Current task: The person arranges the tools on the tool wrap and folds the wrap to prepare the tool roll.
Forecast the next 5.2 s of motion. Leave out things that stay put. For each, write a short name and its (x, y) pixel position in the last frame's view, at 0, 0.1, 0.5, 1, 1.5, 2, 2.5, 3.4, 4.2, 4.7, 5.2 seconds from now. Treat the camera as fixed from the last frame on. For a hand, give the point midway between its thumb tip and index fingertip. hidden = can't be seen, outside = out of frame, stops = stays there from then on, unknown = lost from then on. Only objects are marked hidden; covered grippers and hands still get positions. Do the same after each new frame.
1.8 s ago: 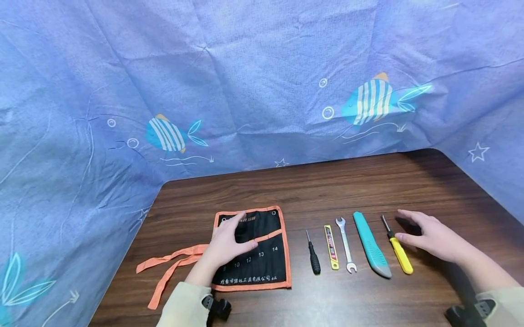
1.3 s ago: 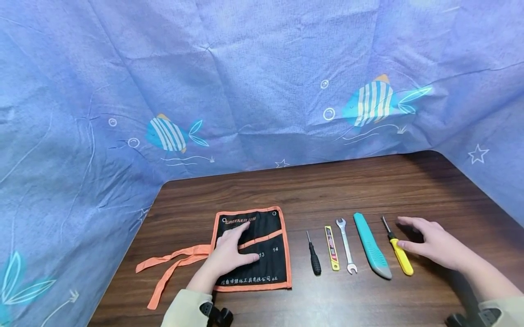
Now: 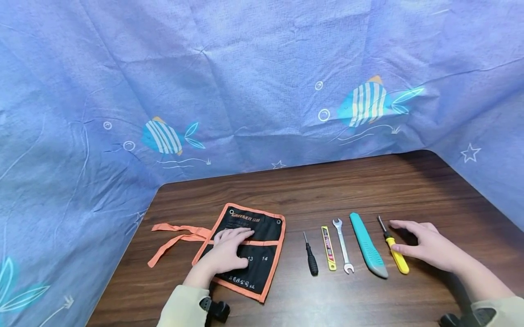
black tool wrap with orange trim: (245, 249) (245, 249) (244, 249) (248, 244) (250, 242) (250, 242) (250, 242) (251, 240) stops
left hand: (251, 247) (251, 245) (252, 249) (251, 247) (248, 248) (255, 255) (256, 257) (244, 259) (254, 256) stops
right hand: (394, 235) (394, 235) (394, 232) (393, 230) (395, 230) (395, 233) (393, 235) (392, 236) (380, 242) (369, 248) (364, 246)

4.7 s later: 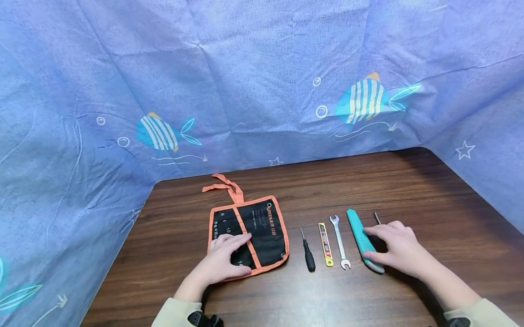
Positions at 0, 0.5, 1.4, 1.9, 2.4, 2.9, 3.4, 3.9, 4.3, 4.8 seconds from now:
teal utility knife: (364, 242) (362, 242) (364, 229) (358, 223) (337, 222) (312, 233) (299, 249) (290, 252) (277, 255) (264, 259)
left hand: (251, 254) (250, 254) (250, 253) (254, 256) (257, 260) stops
right hand: (366, 244) (361, 242) (370, 233) (363, 228) (342, 228) (317, 238) (303, 253) (293, 254) (284, 258) (274, 260)

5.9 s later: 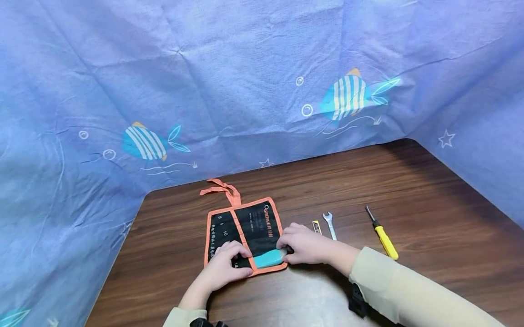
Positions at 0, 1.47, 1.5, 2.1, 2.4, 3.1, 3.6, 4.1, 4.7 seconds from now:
yellow-handled screwdriver: (382, 234) (382, 234) (382, 234) (382, 234) (382, 234) (382, 234) (372, 228) (372, 229) (361, 228)
right hand: (282, 258) (272, 255) (273, 253) (319, 235) (336, 231) (360, 232) (379, 231) (376, 234) (372, 234)

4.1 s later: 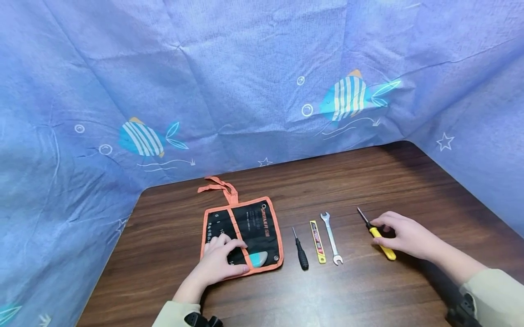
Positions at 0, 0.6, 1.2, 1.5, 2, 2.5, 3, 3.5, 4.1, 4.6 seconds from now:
yellow-handled screwdriver: (377, 234) (366, 233) (333, 229) (312, 232) (283, 238) (274, 244) (269, 244) (265, 244) stops
right hand: (374, 235) (370, 235) (341, 230) (316, 231) (289, 237) (273, 244) (270, 243) (267, 244) (282, 242) (282, 241)

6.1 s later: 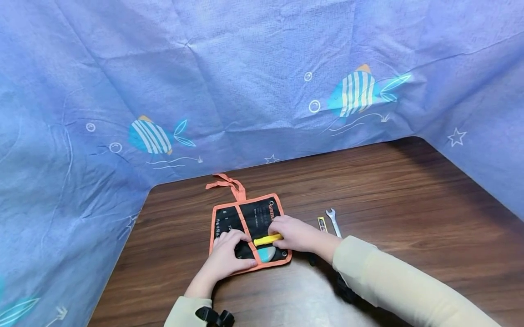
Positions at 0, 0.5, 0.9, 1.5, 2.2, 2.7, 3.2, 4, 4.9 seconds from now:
right hand: (273, 243) (280, 240) (277, 241) (272, 244) (260, 247) (261, 247) (269, 240) (320, 232) (337, 243)

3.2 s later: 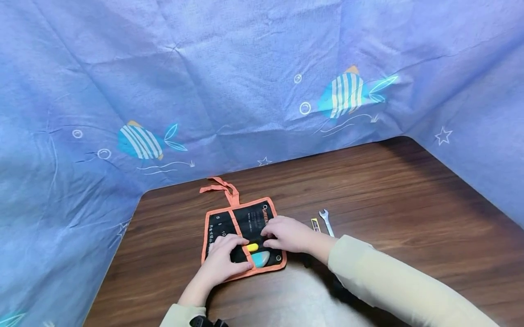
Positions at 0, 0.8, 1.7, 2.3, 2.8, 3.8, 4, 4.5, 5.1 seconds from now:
silver open-end wrench: (329, 230) (329, 230) (333, 236) (333, 233) (329, 225) (328, 218) (327, 217) (323, 213) (304, 212)
right hand: (263, 243) (313, 233) (330, 244) (342, 245) (341, 238) (339, 224) (337, 222) (334, 217) (320, 215)

